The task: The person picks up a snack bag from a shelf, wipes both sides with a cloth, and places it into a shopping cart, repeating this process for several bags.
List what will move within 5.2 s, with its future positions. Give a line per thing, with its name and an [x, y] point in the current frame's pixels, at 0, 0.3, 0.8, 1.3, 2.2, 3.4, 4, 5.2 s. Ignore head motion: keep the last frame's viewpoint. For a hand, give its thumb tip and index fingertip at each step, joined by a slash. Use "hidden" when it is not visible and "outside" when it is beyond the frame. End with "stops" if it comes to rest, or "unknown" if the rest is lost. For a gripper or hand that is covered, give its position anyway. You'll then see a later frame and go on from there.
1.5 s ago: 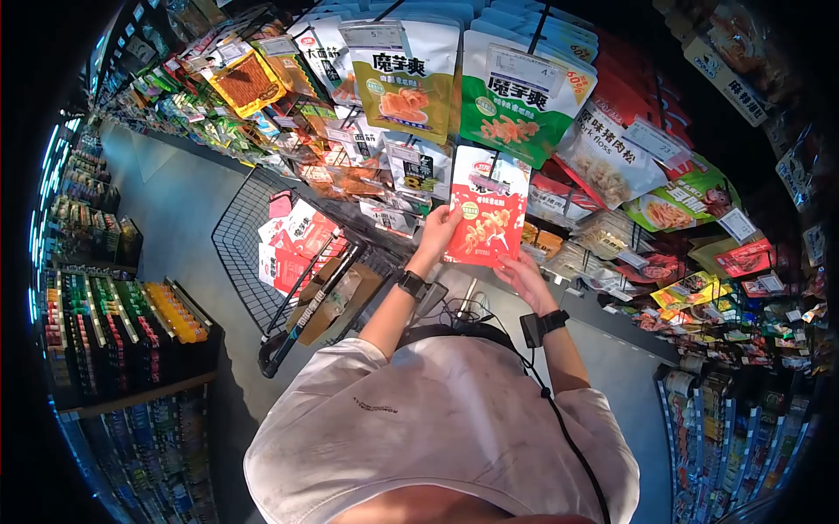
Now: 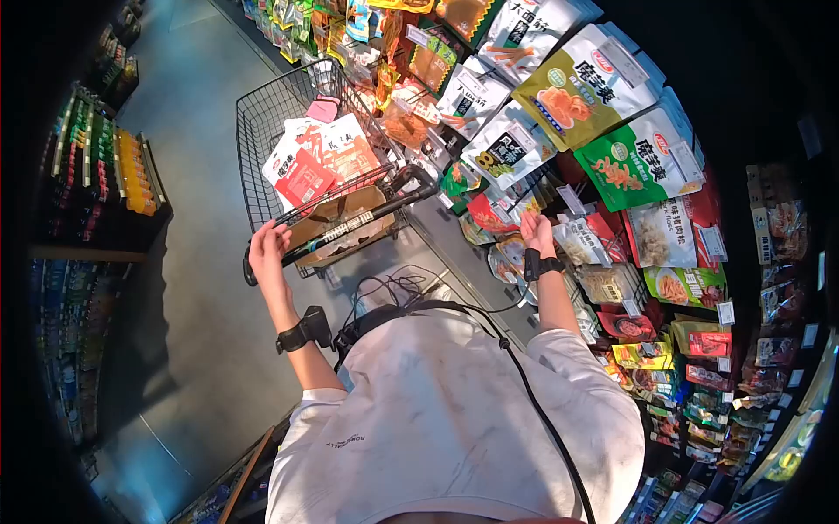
red and white konjac snack bag: [347, 151] [347, 151] [301, 173] [345, 148] [434, 203] [520, 227] [527, 218] hidden
left hand: [269, 229]/[271, 221] [270, 224]/[269, 220] [280, 222]/[280, 226] [279, 219]/[275, 220] [425, 205]/[427, 198] [534, 223]/[531, 224] [525, 212]/[519, 203] [288, 260]/[282, 251]
right hand: [537, 213]/[530, 211] [462, 166]/[452, 169] [292, 139]/[295, 143] [302, 171]/[300, 167] [467, 200]/[461, 192] [570, 233]/[568, 228] [556, 239]/[555, 233] [552, 192]/[552, 193]

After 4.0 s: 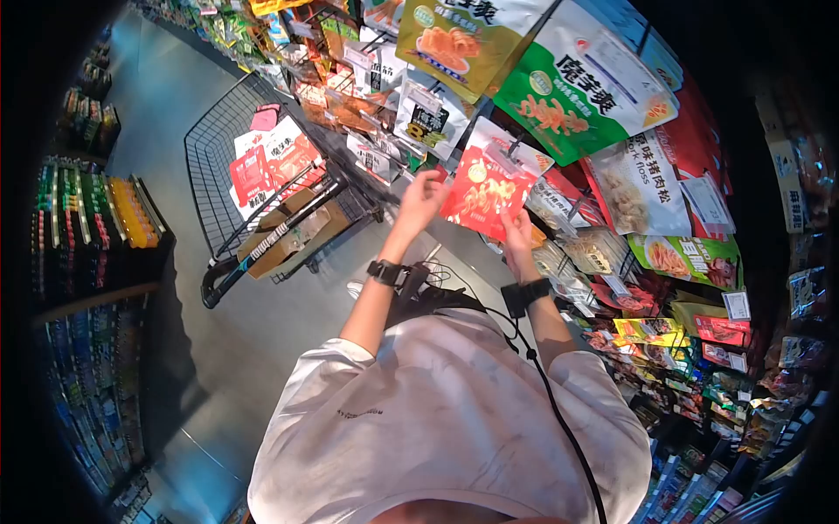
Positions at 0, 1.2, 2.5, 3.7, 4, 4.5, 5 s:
red and white konjac snack bag: [291, 153] [291, 153] [282, 157] [222, 235] [318, 212] [465, 216] [484, 198]
left hand: [446, 186]/[441, 176] [217, 287]/[214, 280] [216, 256]/[213, 257] [196, 254]/[198, 240] [279, 230]/[283, 209] [445, 211]/[445, 197] [467, 184]/[469, 181]
right hand: [505, 209]/[506, 201] [504, 151]/[506, 152] [248, 154]/[250, 158] [237, 222]/[232, 196] [314, 207]/[323, 186] [491, 214]/[489, 205] [511, 200]/[510, 194]

